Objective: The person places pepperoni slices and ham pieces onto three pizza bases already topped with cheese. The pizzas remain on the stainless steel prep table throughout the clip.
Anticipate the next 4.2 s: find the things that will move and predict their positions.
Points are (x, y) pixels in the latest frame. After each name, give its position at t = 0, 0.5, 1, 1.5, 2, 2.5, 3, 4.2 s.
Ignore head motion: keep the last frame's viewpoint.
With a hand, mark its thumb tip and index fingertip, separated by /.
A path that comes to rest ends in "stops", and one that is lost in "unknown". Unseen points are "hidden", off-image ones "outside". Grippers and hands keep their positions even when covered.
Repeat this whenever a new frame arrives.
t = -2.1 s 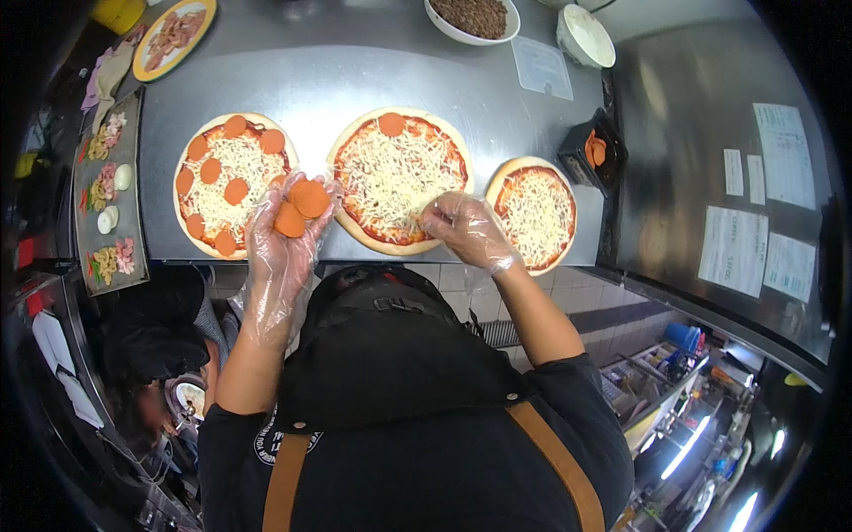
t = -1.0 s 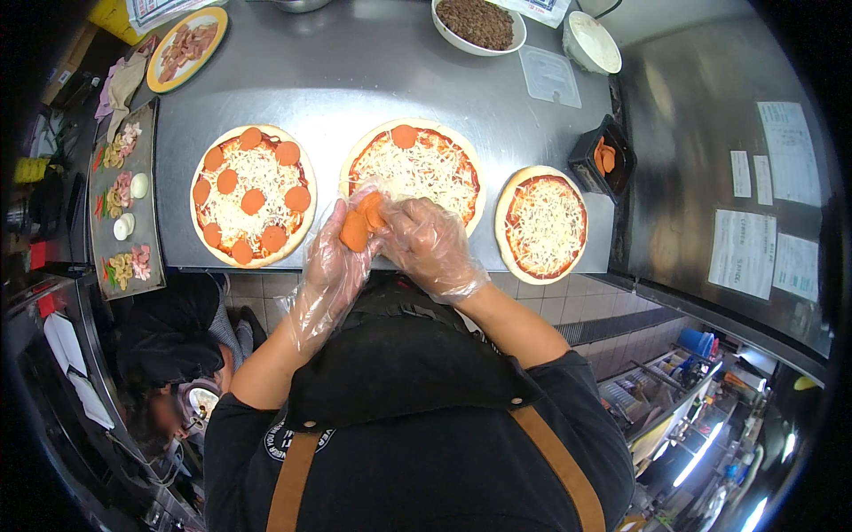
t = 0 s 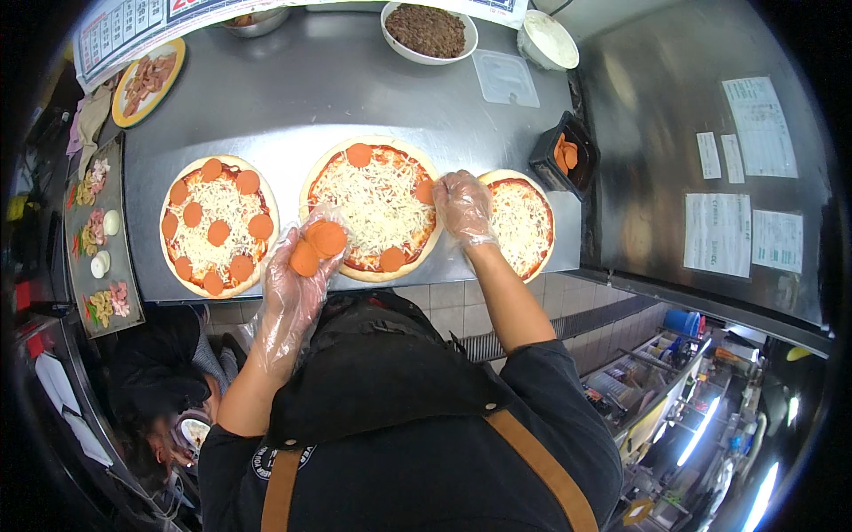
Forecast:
stack of pepperoni slices: (318, 247) (327, 245) (316, 252) (261, 270) (284, 263) (291, 249) (294, 256) (277, 264)
left hand: (288, 228)/(315, 218) (300, 225)/(335, 210) (287, 229)/(326, 217) (227, 260)/(256, 239) (247, 248)/(283, 230) (257, 239)/(305, 220) (258, 242)/(311, 224) (234, 256)/(272, 232)
right hand: (439, 185)/(443, 186) (346, 255)/(343, 233) (347, 254)/(335, 234) (332, 236)/(336, 230) (305, 258)/(301, 243) (300, 283)/(287, 266) (304, 270)/(298, 262) (333, 164)/(336, 159)

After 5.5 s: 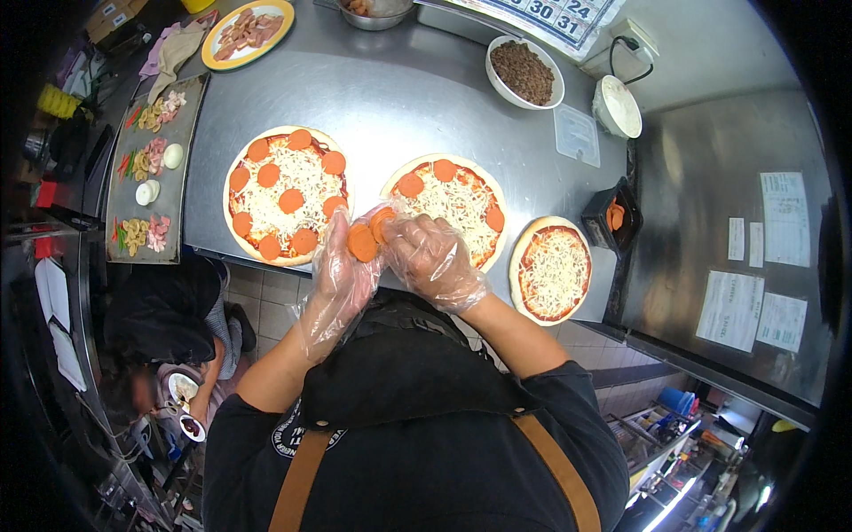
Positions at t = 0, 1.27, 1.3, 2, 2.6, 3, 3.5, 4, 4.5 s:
stack of pepperoni slices: (369, 235) (367, 244) (366, 244) (384, 236) (335, 230) (356, 240) (378, 238) (367, 234) (376, 233)
pepperoni slice: hidden hidden hidden hidden (425, 246) (413, 262) stops
pepperoni slice: hidden hidden hidden hidden hidden hidden (394, 226) (450, 218) (478, 258)
left hand: (334, 210)/(384, 207) (329, 216)/(376, 217) (329, 217)/(377, 219) (348, 209)/(401, 210) (295, 208)/(342, 200) (318, 212)/(365, 213) (343, 206)/(396, 211) (329, 205)/(376, 209) (344, 199)/(390, 211)
right hand: (398, 252)/(388, 229) (484, 180)/(489, 179) (485, 181)/(490, 179) (411, 249)/(402, 228) (432, 244)/(437, 247) (420, 258)/(425, 250) (402, 252)/(397, 228) (464, 222)/(463, 220) (490, 254)/(494, 255)

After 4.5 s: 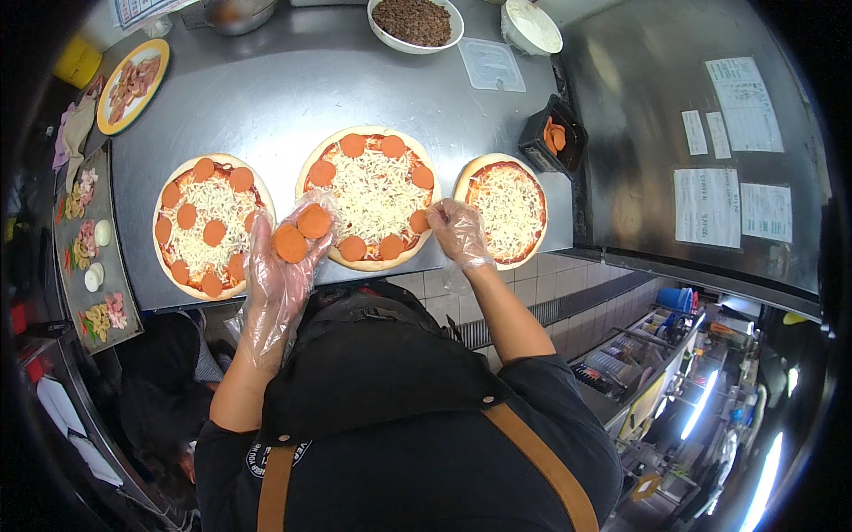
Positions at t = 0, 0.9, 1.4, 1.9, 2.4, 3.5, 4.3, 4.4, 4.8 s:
stack of pepperoni slices: (301, 234) (320, 238) (314, 238) (305, 241) (313, 240) (380, 223) (502, 207) (506, 211) (495, 217)
pepperoni slice: hidden (336, 222) (380, 171) (371, 171) stops
pepperoni slice: hidden hidden hidden hidden (331, 219) hidden (380, 207) stops
left hand: (257, 214)/(309, 207) (278, 216)/(336, 207) (288, 219)/(310, 212) (274, 224)/(299, 219) (284, 215)/(331, 204) (337, 209)/(384, 192) (491, 203)/(491, 199) (499, 205)/(497, 200) (501, 214)/(489, 207)
right hand: (430, 213)/(435, 213) (352, 236)/(344, 219) (386, 172)/(387, 171) (378, 157)/(386, 157) (346, 233)/(338, 212) (391, 236)/(386, 210) (518, 223)/(515, 211) (522, 218)/(515, 209) (520, 210)/(511, 213)

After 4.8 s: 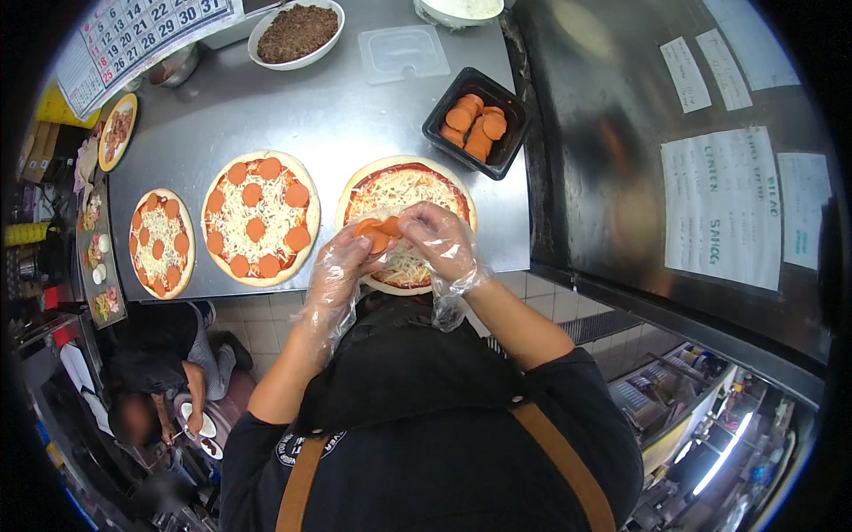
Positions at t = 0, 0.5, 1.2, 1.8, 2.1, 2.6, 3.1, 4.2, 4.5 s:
stack of pepperoni slices: (371, 235) (335, 254) (359, 244) (364, 250) (327, 242) (349, 260) (371, 269) hidden hidden
pepperoni slice: (391, 227) (396, 185) (394, 175) stops
pepperoni slice: hidden hidden hidden (385, 238) (429, 246) (423, 274) hidden (418, 279) (418, 279)
pepperoni slice: hidden hidden hidden hidden hidden hidden hidden (357, 245) (364, 263)
left hand: (367, 232)/(374, 223) (327, 251)/(339, 242) (344, 237)/(364, 232) (346, 245)/(359, 235) (312, 242)/(324, 236) (329, 255)/(347, 251) (352, 260)/(364, 254) (344, 241)/(346, 246) (354, 257)/(347, 258)
right hand: (400, 225)/(399, 229) (401, 182)/(409, 177) (369, 262)/(365, 243) (389, 237)/(390, 237) (435, 245)/(442, 246) (430, 268)/(437, 269) (367, 290)/(371, 268) (458, 231)/(462, 230) (468, 216)/(474, 217)

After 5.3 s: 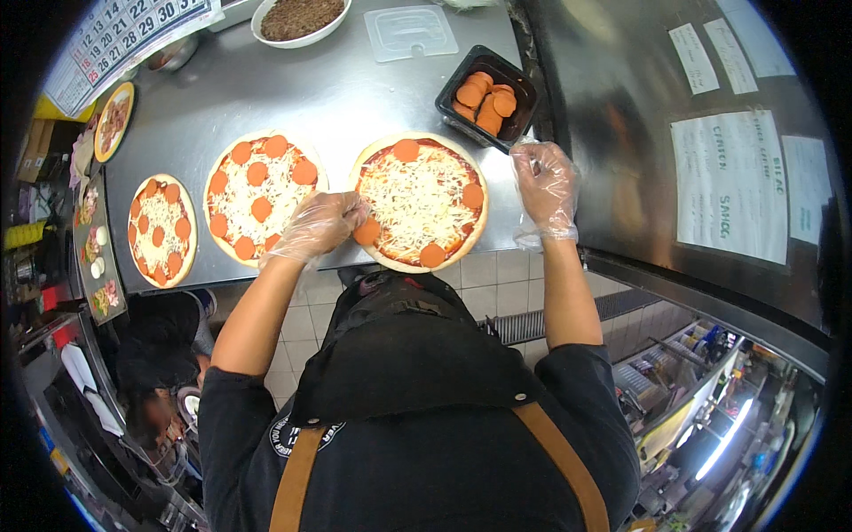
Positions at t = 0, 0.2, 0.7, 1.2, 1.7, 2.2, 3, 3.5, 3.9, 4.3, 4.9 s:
pepperoni slice: (366, 231) (363, 222) (363, 217) stops
small bunch of pepperoni slices: hidden hidden hidden hidden (472, 95) (420, 200) (421, 211) (429, 209) (435, 207) (441, 205) (440, 220)
left hand: (365, 209)/(355, 212) (362, 208)/(357, 205) (364, 216)/(362, 205) (334, 254)/(331, 251) (353, 227)/(349, 219) (408, 205)/(407, 183) (360, 179)/(361, 173) (367, 165)/(361, 160) (370, 179)/(362, 176) (423, 204)/(430, 187) (435, 219)/(432, 205)
right hand: (516, 151)/(522, 151) (513, 152)/(516, 151) (524, 123)/(528, 123) (462, 106)/(468, 102) (461, 97)/(472, 93) (430, 203)/(421, 190) (441, 213)/(448, 207) (414, 220)/(418, 215) (417, 220)/(419, 211) (449, 208)/(450, 207) (455, 212)/(444, 208)

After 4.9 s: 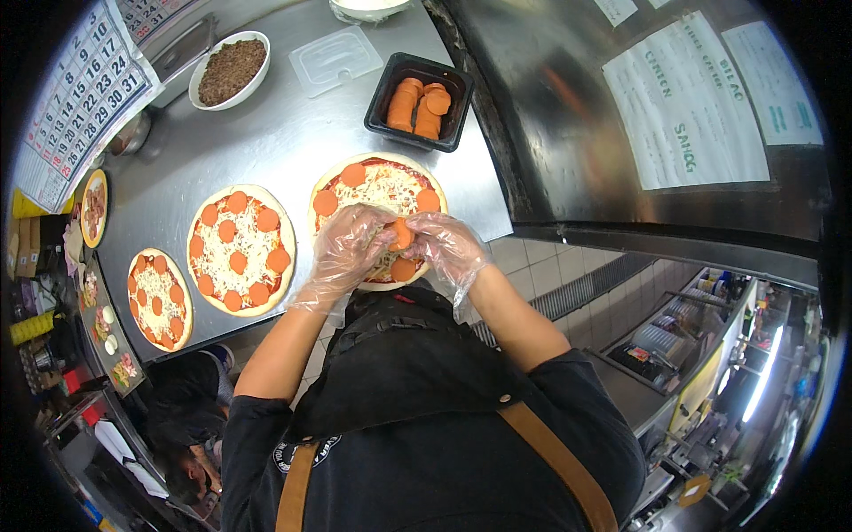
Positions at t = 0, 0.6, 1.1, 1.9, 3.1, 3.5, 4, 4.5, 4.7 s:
small bunch of pepperoni slices: (399, 234) (430, 224) (434, 226) hidden hidden hidden hidden hidden hidden
pepperoni slice: hidden (396, 208) (394, 169) stops
pepperoni slice: hidden hidden hidden (366, 241) (363, 275) stops
left hand: (393, 234)/(386, 222) (383, 207)/(376, 204) (410, 203)/(415, 188) (361, 250)/(352, 241) (355, 275)/(347, 264) (340, 278)/(329, 273) (349, 265)/(339, 262) (337, 265)/(327, 263) (324, 265)/(315, 266)
right hand: (413, 223)/(403, 221) (441, 213)/(435, 215) (445, 219)/(439, 219) (441, 219)/(439, 221) (457, 154)/(459, 149) (431, 105)/(434, 102) (433, 104)/(433, 101) (436, 97)/(433, 94) (425, 108)/(423, 104)

